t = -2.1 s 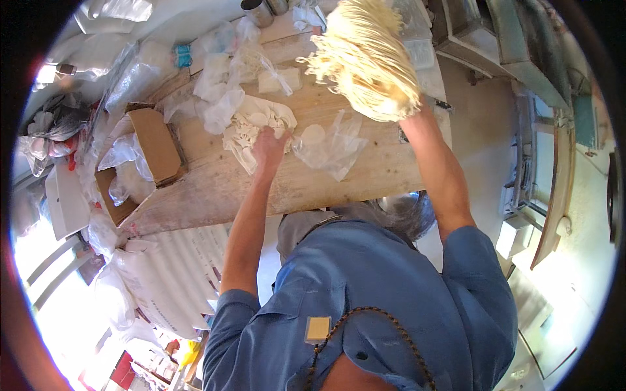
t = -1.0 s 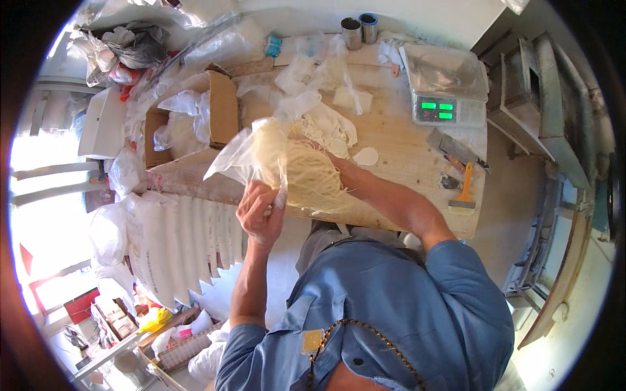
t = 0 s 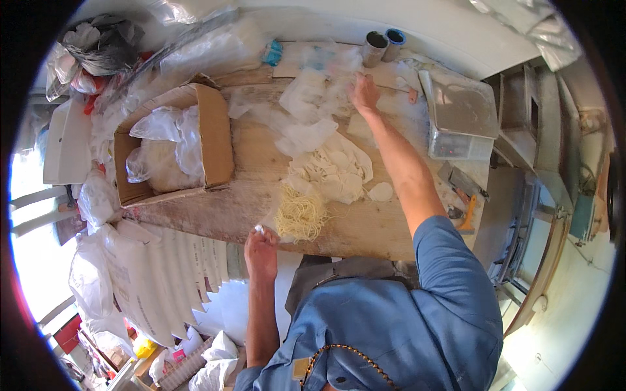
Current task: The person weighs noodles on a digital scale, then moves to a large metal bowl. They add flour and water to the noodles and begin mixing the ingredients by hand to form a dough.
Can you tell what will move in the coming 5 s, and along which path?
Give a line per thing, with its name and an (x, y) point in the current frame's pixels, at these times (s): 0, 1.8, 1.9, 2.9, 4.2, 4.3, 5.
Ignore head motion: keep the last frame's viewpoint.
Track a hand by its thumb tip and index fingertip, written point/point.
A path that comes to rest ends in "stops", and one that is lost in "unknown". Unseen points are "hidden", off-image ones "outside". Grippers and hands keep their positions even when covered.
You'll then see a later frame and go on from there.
bundle of yellow noodles: (300, 212) (287, 205) (288, 206) (274, 227) (262, 229) (261, 229) (270, 223)
clear plastic bag: (291, 210) (281, 207) (281, 208) (276, 225) (261, 229) (261, 228) (272, 222)
left hand: (258, 234)/(259, 231) (255, 234)/(260, 221) (254, 234)/(259, 221) (243, 242)/(247, 228) (235, 239)/(241, 226) stops
right hand: (348, 83)/(355, 80) (282, 229)/(273, 224) (280, 231)/(272, 225) (328, 222)/(330, 211) (284, 221)/(276, 208) (285, 221)/(279, 209) (309, 212)/(310, 196)

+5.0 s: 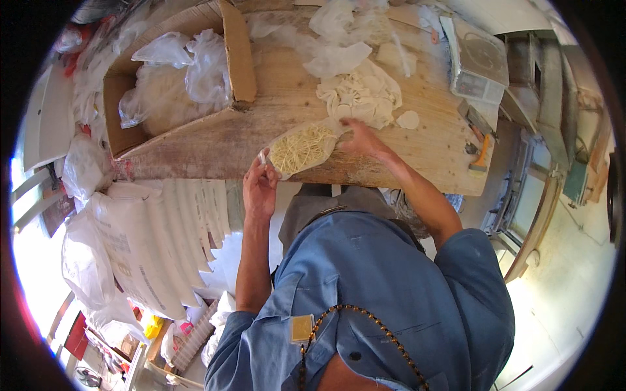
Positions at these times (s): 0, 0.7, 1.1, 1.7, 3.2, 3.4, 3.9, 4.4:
bundle of yellow noodles: (301, 149) (297, 152) (294, 155) (298, 153) (328, 150) (318, 156) stops
clear plastic bag: (303, 148) (297, 151) (294, 154) (296, 153) (327, 150) (318, 157) stops
left hand: (262, 164)/(267, 150) (267, 168)/(270, 153) (257, 168)/(261, 156) (249, 178)/(250, 184) (305, 159)/(305, 163) (289, 158)/(289, 154) (309, 159)/(313, 154) (310, 162)/(314, 153)
right hand: (340, 137)/(339, 121) (317, 148)/(320, 141) (320, 134)/(326, 142) (337, 131)/(337, 141) (314, 171)/(319, 167) (330, 166)/(336, 165) (317, 156)/(319, 154) (326, 161)/(326, 156)

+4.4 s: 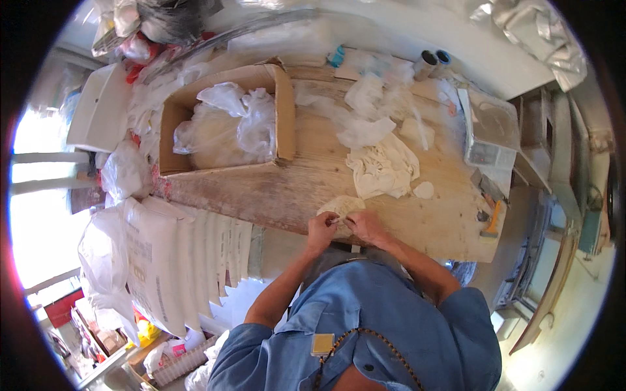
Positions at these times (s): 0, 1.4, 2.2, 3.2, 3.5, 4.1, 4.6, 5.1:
bundle of yellow noodles: (341, 212) (309, 149) (322, 136) stops
clear plastic bag: (341, 213) (309, 150) (322, 136) stops
pile of pale dough scraps: (383, 167) (382, 168) (391, 182) (503, 121) stops
loose plastic bag of noodles: (396, 104) (396, 104) (396, 104) (396, 104) (396, 104) (381, 105) (455, 87) (511, 127)
left hand: (333, 221)/(337, 213) (305, 173)/(299, 167) (376, 185)/(373, 164) (500, 114)/(499, 113) (472, 109)/(473, 97) (372, 110)/(367, 98) (448, 76)/(446, 74) (506, 125)/(508, 122)
right hand: (347, 221)/(347, 217) (376, 189)/(384, 150) (392, 219)/(401, 188) (484, 125)/(506, 129) (479, 128)/(505, 129) (483, 137)/(505, 140) (476, 172)/(487, 164) (466, 180)/(472, 171)

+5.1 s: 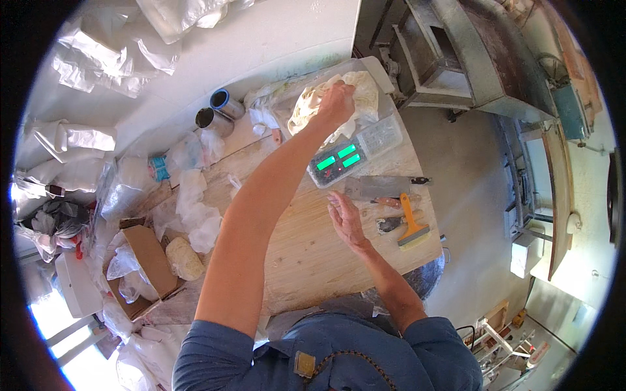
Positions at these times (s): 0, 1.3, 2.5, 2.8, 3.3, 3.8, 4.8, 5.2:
left hand: (348, 100)/(351, 92) (317, 388)/(315, 386) outside outside outside outside outside outside
right hand: (332, 207)/(333, 193) (279, 340)/(280, 335) outside/(220, 389) outside (168, 377)/(169, 376) (151, 370)/(152, 369) (140, 376)/(141, 375) (138, 382)/(139, 382)

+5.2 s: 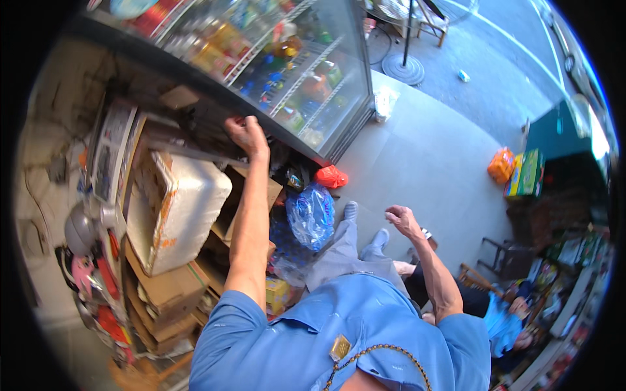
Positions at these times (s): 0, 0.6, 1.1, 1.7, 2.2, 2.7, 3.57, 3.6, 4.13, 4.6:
glass refrigerator door: (264, 64) (435, 87) (439, 97) (375, 6) hidden hidden hidden hidden hidden hidden
knotted plastic bag of noodles: (312, 136) (312, 136) (313, 139) (326, 267) (289, 358) outside (237, 378) (237, 375) (224, 386) outside
left hand: (249, 118)/(243, 116) (324, 143)/(316, 142) (324, 141)/(326, 147) (340, 253)/(342, 254) (276, 370)/(281, 366) outside outside outside outside outside
right hand: (386, 215)/(385, 209) (438, 128)/(454, 111) (458, 133)/(476, 121) (362, 157)/(364, 135) (280, 336)/(288, 337) outside (236, 379)/(235, 377) (236, 376)/(235, 374) (228, 389)/(228, 387) outside

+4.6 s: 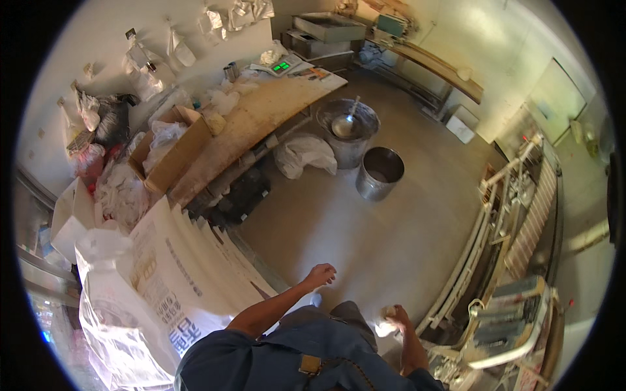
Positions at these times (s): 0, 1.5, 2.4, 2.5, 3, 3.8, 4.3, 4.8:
knotted plastic bag of noodles: (387, 323) (283, 46) stops
left hand: (332, 273)/(334, 273) (277, 180)/(281, 183) (286, 173)/(288, 177) (286, 173)/(288, 176) (290, 179)/(292, 182) (273, 185)/(276, 187) (254, 142)/(253, 144) (265, 80)/(250, 76)
right hand: (385, 318)/(392, 309) (284, 47)/(288, 46) (280, 54)/(285, 47) (278, 52)/(282, 45) (289, 62)/(292, 64) (318, 128)/(322, 130) (312, 109)/(316, 112) (294, 55)/(296, 58)

